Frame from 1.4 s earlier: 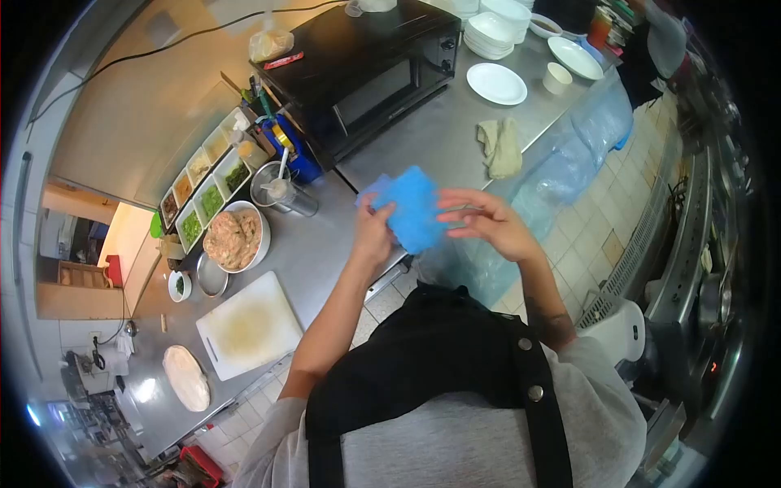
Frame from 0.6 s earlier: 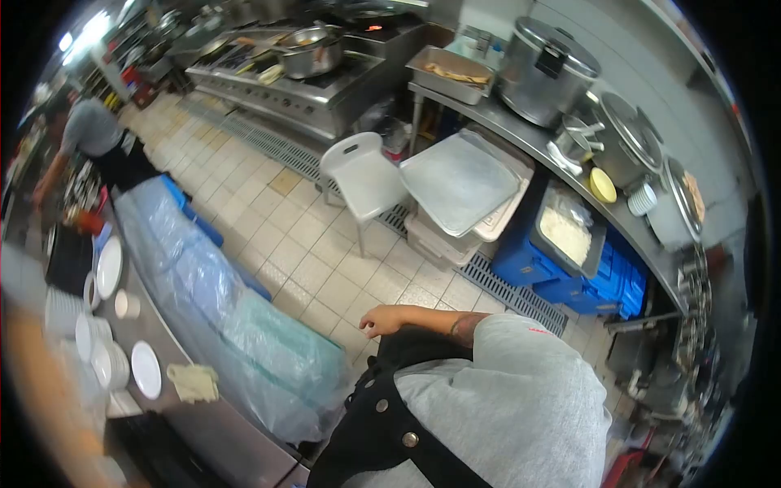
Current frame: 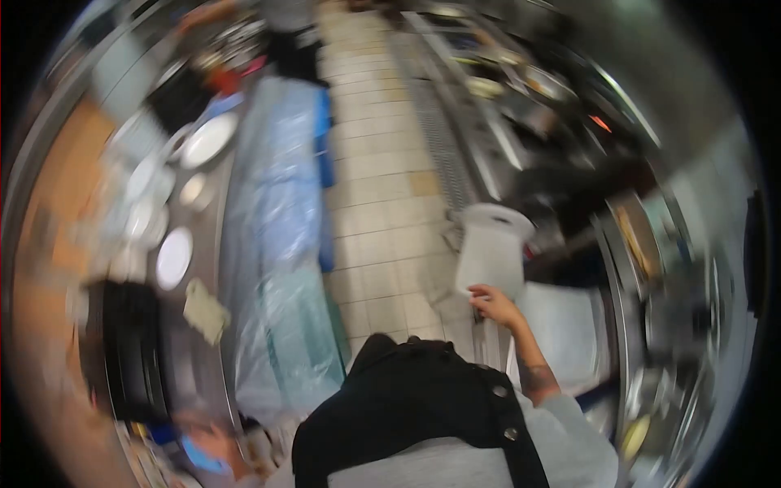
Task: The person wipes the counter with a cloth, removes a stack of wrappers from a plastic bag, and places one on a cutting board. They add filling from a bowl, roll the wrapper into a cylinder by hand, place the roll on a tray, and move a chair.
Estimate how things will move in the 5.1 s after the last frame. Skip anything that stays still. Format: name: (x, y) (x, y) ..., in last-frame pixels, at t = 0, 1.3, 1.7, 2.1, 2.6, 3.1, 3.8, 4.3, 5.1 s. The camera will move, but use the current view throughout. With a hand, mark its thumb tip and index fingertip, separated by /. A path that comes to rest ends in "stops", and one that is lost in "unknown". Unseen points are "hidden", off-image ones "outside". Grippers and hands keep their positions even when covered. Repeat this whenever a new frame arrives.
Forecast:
lavender-blue cloth: hidden (220, 106) (241, 97) (278, 80) (270, 159) (258, 176) (288, 276) (279, 355) (270, 480)
left hand: (207, 424)/(188, 425) (356, 254)/(357, 259) (275, 140)/(265, 144) (282, 89)/(269, 98) (249, 168)/(247, 168) (256, 203)/(250, 213) (312, 305)/(315, 310) (292, 396)/(286, 407) outside
right hand: (467, 302)/(464, 290) (236, 108)/(231, 107) (244, 90)/(245, 92) (243, 62)/(243, 69) (259, 122)/(265, 134) (223, 135)/(225, 148) (237, 248)/(234, 259) (246, 351)/(240, 347) (264, 474)/(262, 470)

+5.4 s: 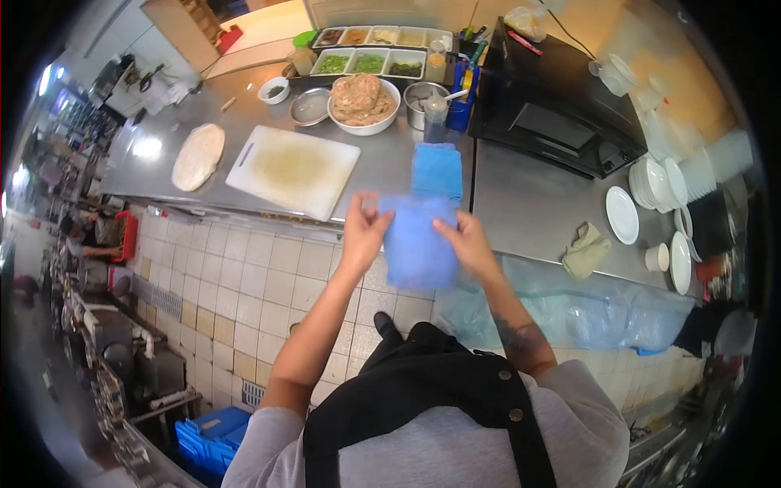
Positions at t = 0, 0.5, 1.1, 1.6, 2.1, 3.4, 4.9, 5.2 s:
lavender-blue cloth: (420, 240) (435, 168) stops
pale yellow-green rag: (586, 250) (586, 250) (527, 172) (572, 249) (394, 166) (361, 211) (340, 159) (368, 168)
white cutting board: (293, 171) (293, 171) (293, 171) (293, 171) (298, 172) (288, 175) (281, 177) (276, 174)
left hand: (392, 213)/(378, 195) (454, 183)/(456, 161) (461, 192)/(462, 164) (441, 188)/(444, 162) (275, 143)/(276, 128) (256, 154)/(255, 138) (247, 155)/(245, 139) (228, 177)/(220, 165)
right hand: (434, 222)/(431, 221) (529, 189)/(544, 182) (524, 173)/(540, 162) (573, 257)/(582, 247) (402, 173)/(413, 154) (364, 226)/(362, 208) (364, 178)/(353, 145) (377, 187)/(372, 156)

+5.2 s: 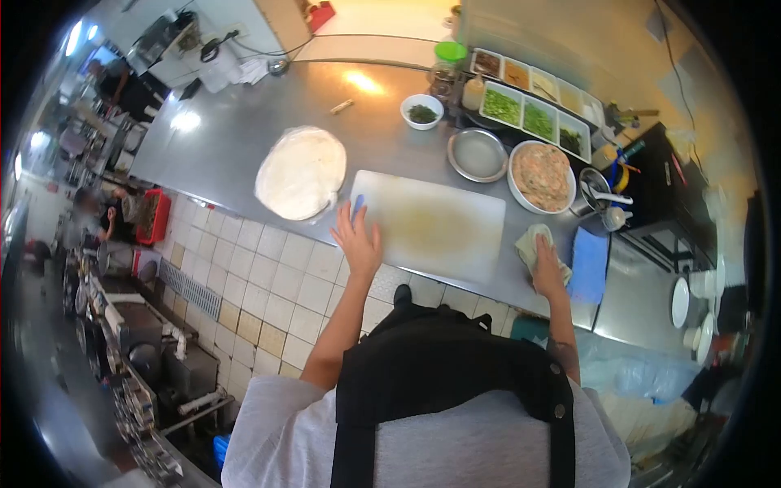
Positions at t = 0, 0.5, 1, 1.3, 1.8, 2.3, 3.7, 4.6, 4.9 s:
left hand: (376, 226)/(365, 208) (328, 220)/(318, 202) (323, 194)/(323, 189) (323, 192)/(321, 190) (322, 185)/(317, 180) (312, 183)/(310, 179) (313, 183)/(313, 180) stops
right hand: (537, 269)/(538, 236) (467, 222)/(469, 198) (334, 194)/(333, 182) (330, 184)/(335, 185) (323, 179)/(326, 180) (319, 182)/(323, 179) (322, 180)/(326, 178) (331, 185)/(332, 183) (328, 184)/(326, 181)

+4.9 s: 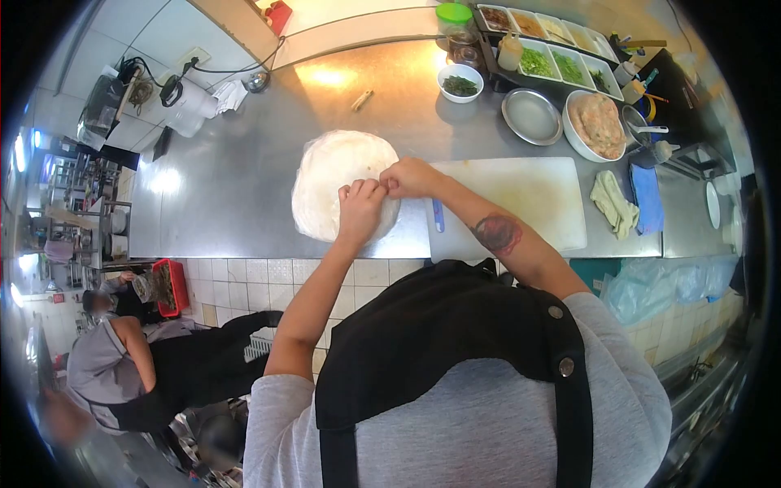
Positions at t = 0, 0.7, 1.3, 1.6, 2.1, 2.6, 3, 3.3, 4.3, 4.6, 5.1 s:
plastic bag of round wrappers: (345, 185) (340, 192) (331, 192) (325, 195) (325, 196) (326, 195) (328, 199) (329, 195) (334, 197) (338, 204) (327, 204)
left hand: (382, 198)/(383, 192) (366, 191)/(371, 185) (389, 198)/(390, 192) (377, 194)/(378, 189) (382, 211)/(376, 209) (362, 198)/(366, 191) (335, 205)/(338, 204) (375, 218)/(361, 210) (354, 256)/(347, 242) (348, 263)/(353, 261) (299, 247)/(312, 247)
right hand: (393, 192)/(389, 189) (395, 196)/(392, 186) (416, 182)/(415, 173) (397, 193)/(386, 186) (396, 201)/(388, 197) (409, 170)/(402, 162) (380, 187)/(386, 187) (385, 172)/(386, 170) (401, 146)/(394, 151) (366, 141)/(358, 157) (385, 143)/(383, 162)

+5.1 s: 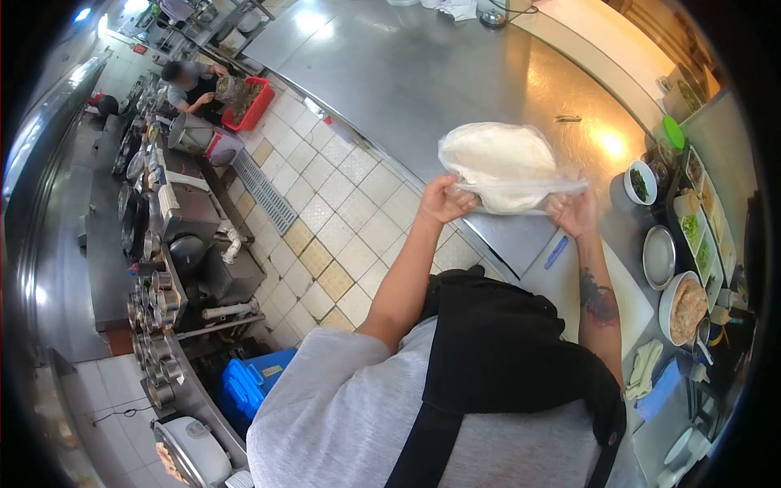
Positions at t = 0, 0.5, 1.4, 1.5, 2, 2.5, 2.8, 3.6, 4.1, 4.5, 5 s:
lavender-blue cloth: (660, 390) (660, 390) (660, 390) (660, 390) (660, 390) (653, 389) (660, 411) (609, 209) (605, 182) (613, 187) (613, 187)
pale yellow-green rag: (643, 370) (643, 370) (643, 370) (643, 370) (637, 370) (637, 370) (637, 370) (637, 370) (637, 370) (637, 370) (643, 430)
plastic bag of round wrappers: (502, 167) (492, 176) (474, 166) (476, 168) (463, 149) (473, 158) (471, 163) (478, 177) (472, 177) (468, 148) (616, 315)
left hand: (448, 174)/(458, 186) (449, 202)/(446, 208) (458, 196)/(443, 198) (462, 196)/(448, 197) (448, 156)/(443, 156) (464, 167)/(459, 159) (459, 174)/(459, 172) (463, 184)/(464, 184) (459, 182)/(461, 183) (474, 133)/(465, 130) (647, 335)/(646, 319)
right hand: (579, 173)/(567, 184) (554, 184)/(553, 191) (646, 346)/(653, 343) (650, 358)/(659, 353) (657, 383)/(657, 379) (656, 392)/(655, 393) (668, 412)/(672, 404) (606, 224)/(618, 206) (581, 184)/(600, 166) (643, 285)/(650, 279) (639, 436)/(647, 432)

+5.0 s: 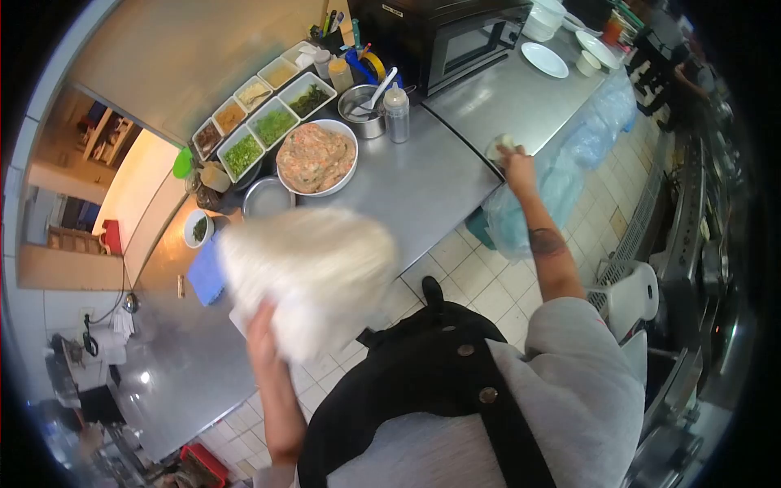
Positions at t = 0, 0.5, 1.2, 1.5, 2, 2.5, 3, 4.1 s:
pale yellow-green rag: (502, 150) (544, 190) (412, 185) (255, 337) (187, 363) (206, 374) (259, 376) (416, 324)
plastic bag of round wrappers: (310, 274) (425, 198) stops
left hand: (269, 301)/(268, 287) (393, 188)/(380, 187) (390, 265)/(380, 257) (325, 363)/(322, 354) (296, 463)/(296, 458) (300, 466)/(301, 461) (284, 448)/(284, 442) (278, 371)/(273, 362)
right hand: (504, 161)/(500, 147) (546, 176)/(543, 168) (417, 161)/(403, 153) (245, 335)/(232, 324) (156, 365)/(153, 361) (216, 404)/(198, 389) (272, 382)/(247, 380) (416, 310)/(410, 297)

